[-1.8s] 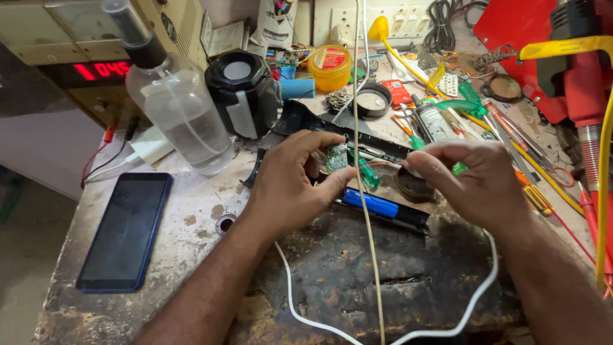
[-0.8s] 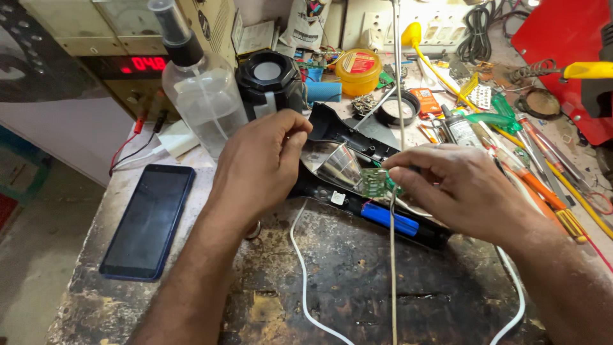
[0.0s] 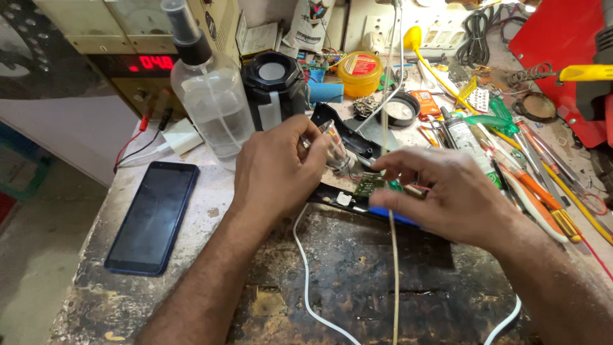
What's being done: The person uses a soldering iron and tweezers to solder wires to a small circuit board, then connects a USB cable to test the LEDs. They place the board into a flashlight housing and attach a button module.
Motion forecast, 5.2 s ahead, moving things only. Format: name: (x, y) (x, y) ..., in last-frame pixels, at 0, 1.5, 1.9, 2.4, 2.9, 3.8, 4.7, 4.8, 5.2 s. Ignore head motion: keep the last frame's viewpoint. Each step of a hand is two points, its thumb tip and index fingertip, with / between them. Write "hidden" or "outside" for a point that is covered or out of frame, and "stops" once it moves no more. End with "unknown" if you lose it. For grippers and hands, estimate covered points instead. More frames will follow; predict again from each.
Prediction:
small green circuit board: (369, 185) (352, 208) (368, 219) (386, 217) (389, 241) (384, 234) (376, 225) (374, 226) (356, 206)
silver cone reflector: (333, 147) (345, 178) (372, 189) hidden hidden hidden (377, 200) (377, 200) (372, 193)
black flashlight housing half with blue battery: (364, 207) (352, 231) (367, 245) (374, 250) (372, 255) (371, 258) (362, 255) (360, 255) (338, 232)
black flashlight housing half with red wire: (364, 149) (364, 149) (364, 149) (364, 149) (364, 149) (364, 149) (364, 149) (364, 149) (412, 198)
left hand: (325, 140)/(315, 144) (348, 234)/(315, 206) (366, 239)/(364, 212) (373, 255)/(371, 210) (368, 251)/(368, 213) (369, 250)/(373, 211) (356, 234)/(362, 208) (353, 224)/(364, 207) (334, 192)/(344, 193)
right hand: (378, 201)/(380, 167) (406, 310)/(409, 286) (418, 259)/(414, 231) (403, 220)/(388, 203) (379, 230)/(373, 214) (365, 210)/(360, 200) (393, 205)/(386, 183) (404, 199)/(394, 176) (409, 216)/(413, 186)

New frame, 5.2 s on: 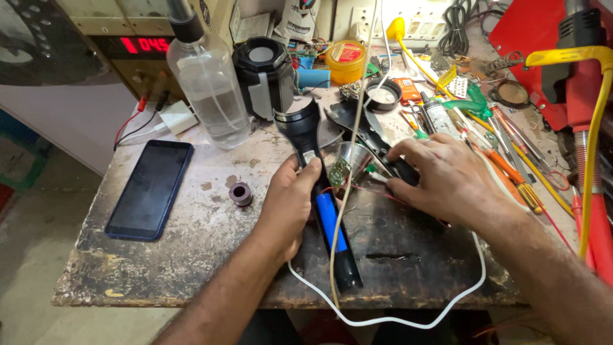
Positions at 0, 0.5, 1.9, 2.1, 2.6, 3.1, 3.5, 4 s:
small green circuit board: (339, 172) (337, 177) (340, 129) (337, 133) (337, 129) (336, 125) (346, 126) (354, 138)
silver cone reflector: (352, 158) (351, 164) (364, 118) (365, 129) (367, 67) (366, 63) (380, 73) (374, 79)
black flashlight housing half with blue battery: (322, 196) (322, 192) (327, 145) (324, 148) (323, 163) (321, 161) (318, 166) (313, 187)
black flashlight housing half with red wire: (385, 156) (398, 187) (355, 177) stops
left hand: (318, 159)/(329, 162) (335, 159)/(331, 162) (340, 98)/(342, 107) (336, 105)/(344, 113) (328, 125)/(339, 134) (313, 111)/(333, 111) (337, 123)/(347, 134) (357, 145)/(354, 147)
right hand: (387, 183)/(392, 155) (373, 163)/(378, 145) (420, 161)/(427, 144) (370, 131)/(378, 117) (384, 64)/(382, 58) (393, 64)/(387, 60) (396, 78)/(396, 51) (390, 100)/(376, 50)

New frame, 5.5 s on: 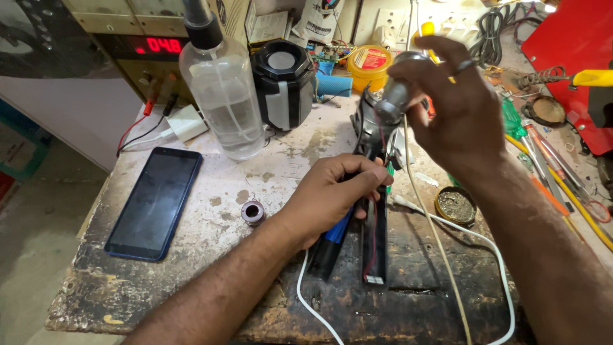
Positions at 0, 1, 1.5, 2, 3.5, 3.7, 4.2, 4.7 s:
small green circuit board: (381, 172) (382, 154) (374, 156) (371, 159) (388, 165) (382, 162) (382, 161) (367, 159)
silver cone reflector: (400, 88) (402, 88) (388, 105) (388, 104) (411, 104) (405, 106) (403, 101) (390, 110)
black flashlight housing half with blue battery: (340, 222) (358, 203) (355, 199) (354, 199) (363, 209) (359, 207) (359, 209) (352, 201)
left hand: (382, 175)/(388, 185) (368, 177)/(377, 147) (366, 172)/(384, 166) (362, 170)/(381, 155) (371, 183)/(383, 158) (368, 177)/(386, 161) (371, 180)/(383, 156) (357, 171)/(379, 167)
right hand: (411, 103)/(404, 72) (401, 114)/(393, 80) (398, 125)/(398, 110) (377, 180)/(361, 148) (383, 178)/(389, 130) (381, 176)/(387, 148) (388, 175)/(392, 134) (381, 172)/(374, 154)

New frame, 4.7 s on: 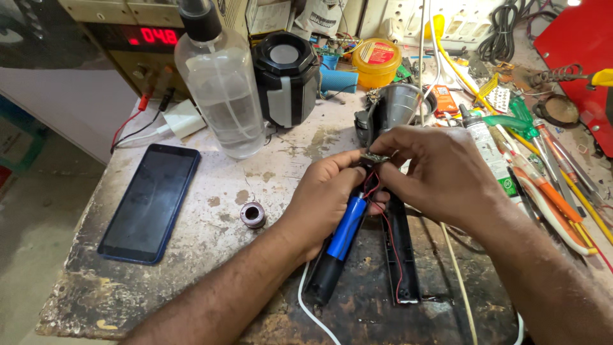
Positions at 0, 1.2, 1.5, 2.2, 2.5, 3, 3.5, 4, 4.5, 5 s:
small green circuit board: (374, 157) (395, 161) (398, 157) (390, 154) (382, 144) (365, 148) (368, 142) (361, 140) (371, 157) (384, 160)
silver cone reflector: (399, 105) (404, 98) (403, 94) (380, 97) (373, 98) (370, 93) (380, 83) (374, 73) (390, 91) (383, 87)
black flashlight housing half with blue battery: (357, 200) (359, 196) (358, 194) (350, 189) (349, 192) (345, 205) (353, 189) (350, 186) (353, 196) (351, 197)
left hand: (364, 170)/(386, 165) (356, 171)/(382, 147) (359, 169)/(381, 147) (355, 161)/(370, 141) (366, 162)/(365, 140) (371, 170)/(356, 135) (353, 155)/(368, 135) (347, 150)/(362, 127) (357, 163)/(377, 142) (360, 160)/(367, 137)
right hand: (389, 171)/(382, 152) (410, 157)/(396, 149) (409, 156)/(390, 142) (414, 166)/(397, 140) (398, 149)/(395, 139) (371, 159)/(389, 153) (368, 157)/(382, 150) (376, 153)/(373, 145) (388, 172)/(378, 148) (390, 180)/(376, 138)

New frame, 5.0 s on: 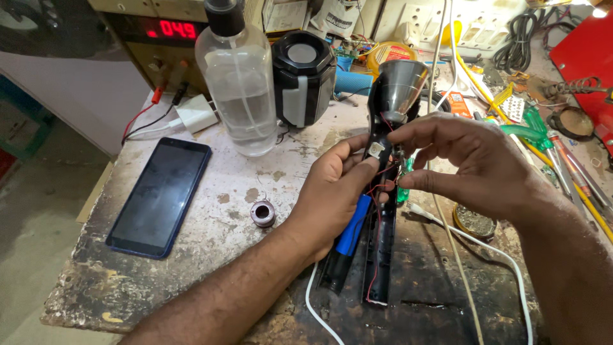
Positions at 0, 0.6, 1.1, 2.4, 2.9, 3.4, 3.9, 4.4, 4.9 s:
small green circuit board: (399, 163) (394, 164) (414, 156) (391, 154) (395, 151) (391, 147) (376, 143) (379, 144) (383, 145)
silver cone reflector: (401, 89) (406, 87) (408, 86) (382, 90) (387, 91) (389, 88) (375, 89) (377, 88) (381, 91)
black flashlight housing half with blue battery: (363, 198) (362, 208) (367, 197) (355, 194) stops
left hand: (375, 162)/(382, 139) (383, 175)/(380, 138) (367, 171)/(383, 139) (358, 153)/(372, 134) (358, 149)/(376, 141) (356, 147)/(377, 138) (347, 145)/(369, 138) (345, 144)/(367, 138) (359, 148)/(372, 144)
right hand: (404, 183)/(392, 140) (398, 184)/(391, 137) (415, 184)/(406, 141) (399, 174)/(396, 129) (406, 175)/(398, 130) (408, 154)/(405, 116) (430, 131)/(425, 120) (427, 131)/(421, 121) (395, 156)/(385, 123)

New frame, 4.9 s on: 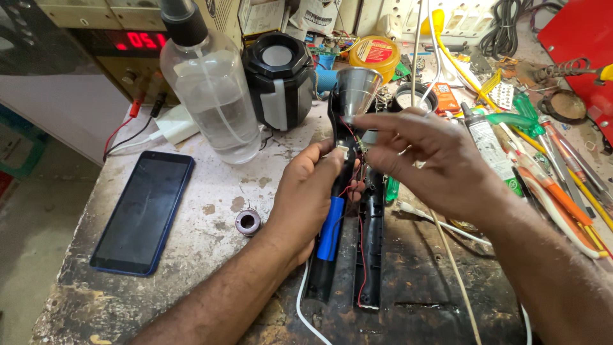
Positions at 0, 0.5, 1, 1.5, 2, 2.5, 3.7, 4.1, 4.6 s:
small green circuit board: (362, 149) (371, 165) (372, 164) (366, 163) (357, 165) (365, 165) (379, 173) stops
silver cone reflector: (357, 93) (340, 105) (338, 110) (335, 114) (331, 118) (333, 119) (342, 117) stops
black flashlight housing half with blue battery: (336, 200) (327, 206) (326, 207) (326, 213) (322, 217) (323, 217) (318, 285) (322, 281) (327, 262)
left hand: (339, 153)/(353, 148) (333, 157)/(324, 145) (330, 158)/(321, 149) (327, 168)/(315, 154) (326, 168)/(310, 149) (323, 166)/(308, 143) (389, 231)/(351, 187) (386, 229)/(356, 189) (368, 178)/(359, 184)
right hand: (374, 159)/(362, 126) (381, 158)/(378, 150) (381, 159)/(370, 145) (378, 156)/(368, 148) (367, 155)/(358, 147) (373, 155)/(365, 148) (390, 168)/(382, 161) (394, 164)/(386, 161) (388, 163)/(382, 162)

